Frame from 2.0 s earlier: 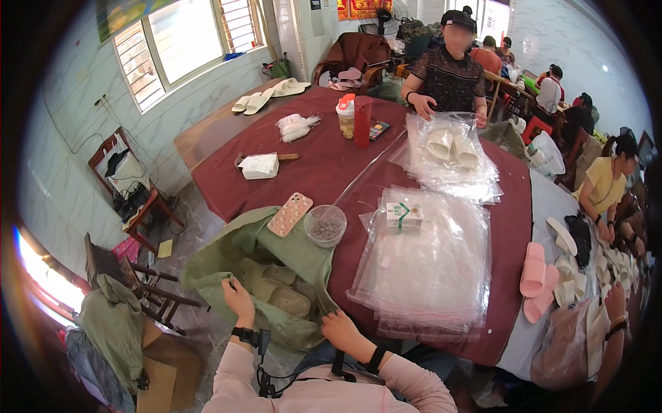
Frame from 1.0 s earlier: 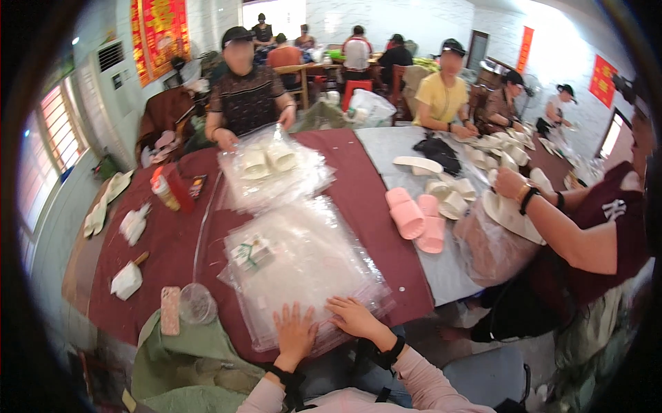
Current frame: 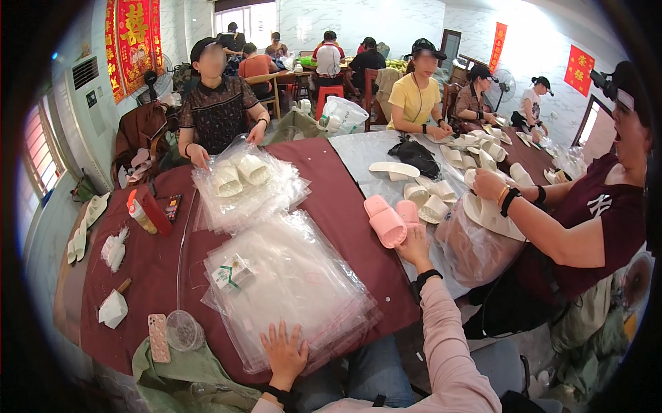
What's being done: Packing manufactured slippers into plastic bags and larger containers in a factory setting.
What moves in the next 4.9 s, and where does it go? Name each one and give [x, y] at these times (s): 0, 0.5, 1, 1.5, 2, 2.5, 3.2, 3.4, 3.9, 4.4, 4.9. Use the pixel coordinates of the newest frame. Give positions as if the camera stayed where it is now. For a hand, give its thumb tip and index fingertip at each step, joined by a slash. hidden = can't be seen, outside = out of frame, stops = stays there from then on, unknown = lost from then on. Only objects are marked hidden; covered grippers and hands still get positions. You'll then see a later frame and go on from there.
pink slipper: [385, 221] [374, 223] [356, 224] [384, 237] [372, 243] [386, 251] [391, 268] [388, 265] [389, 270] [367, 324] [347, 325]
pink slipper: [409, 216] [398, 227] [369, 262] [343, 252] [343, 252] [356, 257] [379, 296] [377, 296] [376, 296] [385, 353] [329, 355]
left hand: [305, 345]/[297, 327] [305, 344]/[297, 327] [304, 344]/[295, 327] [306, 343]/[298, 326] [306, 342]/[297, 326] [307, 341]/[299, 326] [308, 347]/[307, 331] [307, 349]/[306, 330] [302, 349]/[294, 327] [285, 341]/[289, 321] [287, 333]/[286, 318]
right hand: [395, 245]/[409, 227] [386, 236]/[390, 235] [368, 249]/[364, 245] [396, 249]/[394, 247] [362, 249]/[366, 232] [353, 258]/[367, 252] [393, 276]/[387, 276] [389, 279]/[386, 275] [390, 280]/[393, 279] [388, 336]/[380, 330] [351, 344]/[348, 337]

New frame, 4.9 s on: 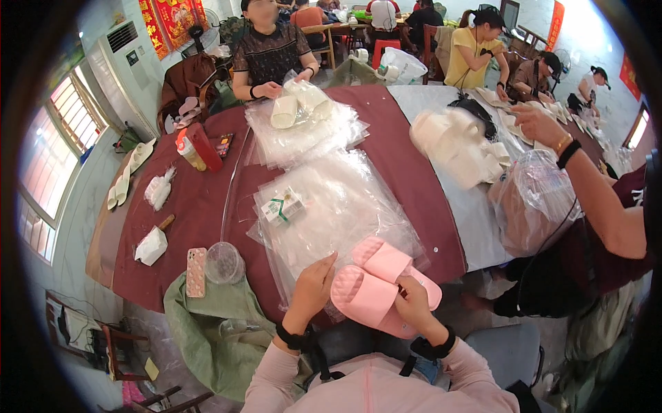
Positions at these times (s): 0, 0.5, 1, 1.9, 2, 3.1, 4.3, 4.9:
pink slipper: [395, 268] [397, 247] [354, 225] [346, 216] [345, 217] [379, 193] [410, 235] [412, 239]
pink slipper: [370, 299] [363, 274] [322, 248] [330, 250] [329, 252] [373, 231] [367, 244] [368, 232]
clear plastic bag: [336, 227] [340, 227] [338, 228] [337, 238] [335, 239] [369, 220] [382, 245] [387, 247]
left hand: [333, 270]/[334, 255] [348, 273]/[352, 253] [360, 282]/[367, 262] [352, 293]/[331, 266] [352, 293]/[330, 266] [338, 282]/[321, 254] [343, 270]/[350, 271] [364, 284]/[366, 289]
right hand: [394, 291]/[392, 283] [379, 277]/[384, 267] [347, 253]/[347, 238] [365, 211]/[354, 215] [363, 203]/[349, 210] [424, 170]/[407, 169] [375, 296]/[367, 272] [373, 275]/[373, 258]

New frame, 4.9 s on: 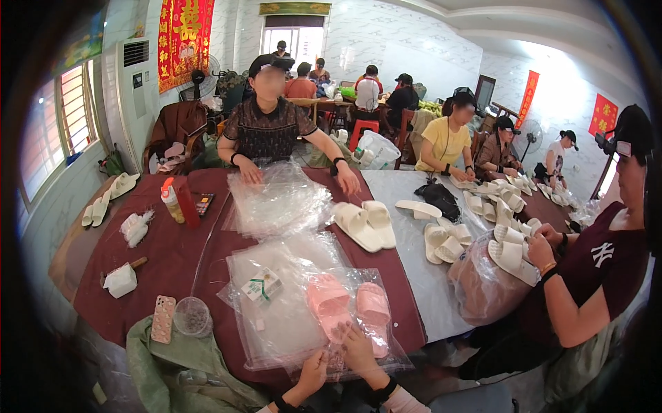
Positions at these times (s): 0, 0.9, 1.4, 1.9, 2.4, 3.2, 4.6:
green woven sack: [182, 372] [182, 372] [182, 372] [182, 372] [182, 372] [178, 377] [196, 356]
pink slipper: [373, 315] [371, 310] [360, 302] [365, 314] [391, 269] [217, 380] hidden
pink slipper: [332, 308] [351, 321] [343, 310] [349, 323] [356, 302] [214, 393] hidden
clear plastic bag: [350, 322] [365, 331] [347, 320] [352, 331] [375, 300] [210, 386] hidden
left hand: [326, 353]/[329, 358] [361, 363]/[368, 361] [331, 341]/[344, 335] [358, 376]/[365, 363] [230, 376]/[212, 361] outside [160, 376]/[146, 370]
right hand: [336, 346]/[336, 331] [378, 344]/[382, 337] [357, 380]/[388, 361] [390, 341]/[393, 327] [411, 332]/[416, 315] [237, 384]/[233, 374] [310, 339]/[312, 321]

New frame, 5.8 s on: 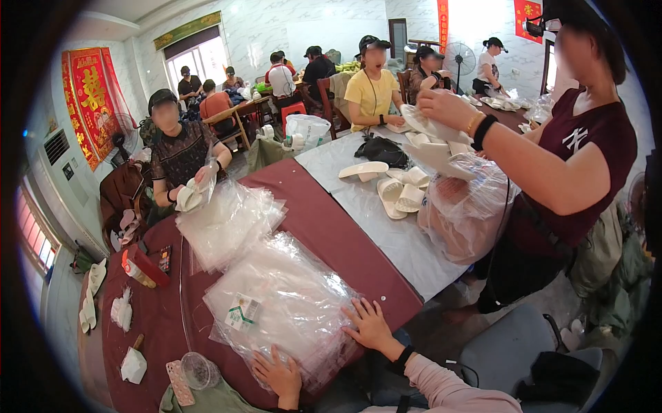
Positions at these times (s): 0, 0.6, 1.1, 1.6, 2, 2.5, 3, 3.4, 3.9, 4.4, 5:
pair of white slippers: [434, 139] [434, 139] [334, 227] [330, 243] [370, 273] [367, 299] [369, 290] [329, 324] [332, 325] [334, 322] [387, 332]
small white and green box: [242, 312] [242, 312] [242, 312] [242, 312] [242, 312] [242, 312] [242, 312] [241, 311] [213, 289] [217, 302] [217, 302]
right hand: [344, 328]/[344, 307] [346, 328]/[344, 307] [340, 246]/[354, 226] [351, 241]/[349, 240] [391, 259]/[394, 266] [378, 298]/[380, 286] [379, 287]/[373, 283] [333, 321]/[329, 310] [332, 329]/[333, 312] [334, 330]/[337, 316] [406, 319]/[393, 322]

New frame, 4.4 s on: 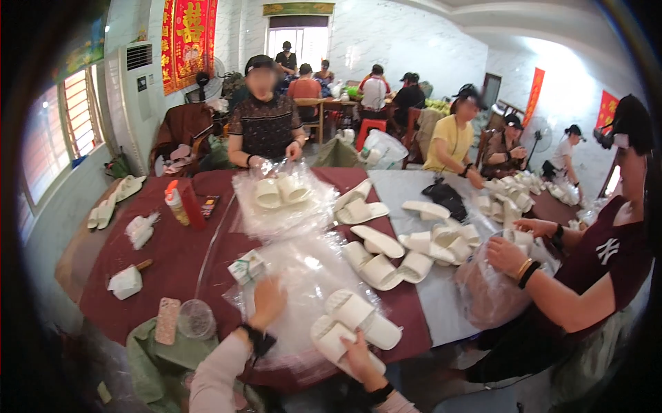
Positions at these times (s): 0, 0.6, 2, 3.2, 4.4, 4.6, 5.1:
pair of white slippers: [354, 330] [390, 359] [374, 366] [367, 345] [354, 351] [350, 352] [356, 346]
clear plastic bag: [302, 299] [302, 299] [320, 305] [330, 305] [320, 306] [316, 307] [326, 308]
left hand: [284, 293]/[278, 279] [329, 358]/[333, 347] [339, 360]/[346, 352] [322, 344]/[313, 329] [313, 344]/[291, 328] [309, 343]/[287, 327] [315, 344]/[291, 328]
right hand: [345, 338]/[352, 327] [409, 354]/[397, 353] [382, 360]/[369, 360] [378, 359]/[377, 341] [368, 356]/[361, 344] [362, 357]/[356, 346] [367, 358]/[361, 343]

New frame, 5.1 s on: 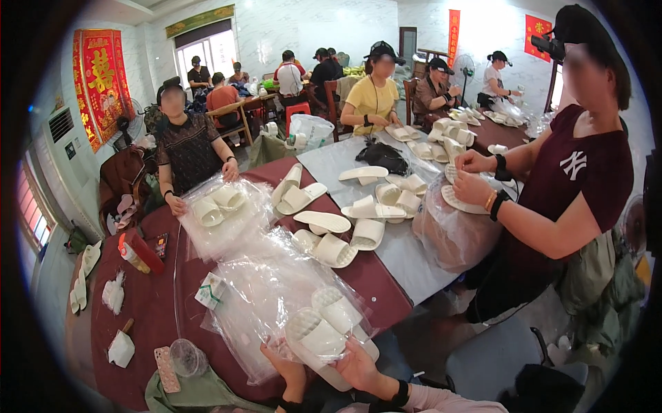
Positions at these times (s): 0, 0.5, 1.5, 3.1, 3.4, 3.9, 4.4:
pair of white slippers: [329, 335] [334, 327] [336, 312] [297, 347] [289, 355] [297, 371] [212, 411]
clear plastic bag: [295, 305] [314, 311] [333, 314] [294, 333] [303, 350] [311, 369] [216, 412]
left hand: [297, 344]/[269, 336] [313, 351]/[289, 333] [321, 356]/[320, 346] [237, 354]/[256, 358] [239, 369]/[259, 368] [344, 392]/[346, 385] outside
right hand: [347, 342]/[337, 328] [355, 330]/[337, 317] [328, 322]/[318, 313] [362, 299]/[371, 309] [383, 301]/[382, 311] [364, 354]/[348, 348] outside/[239, 397]

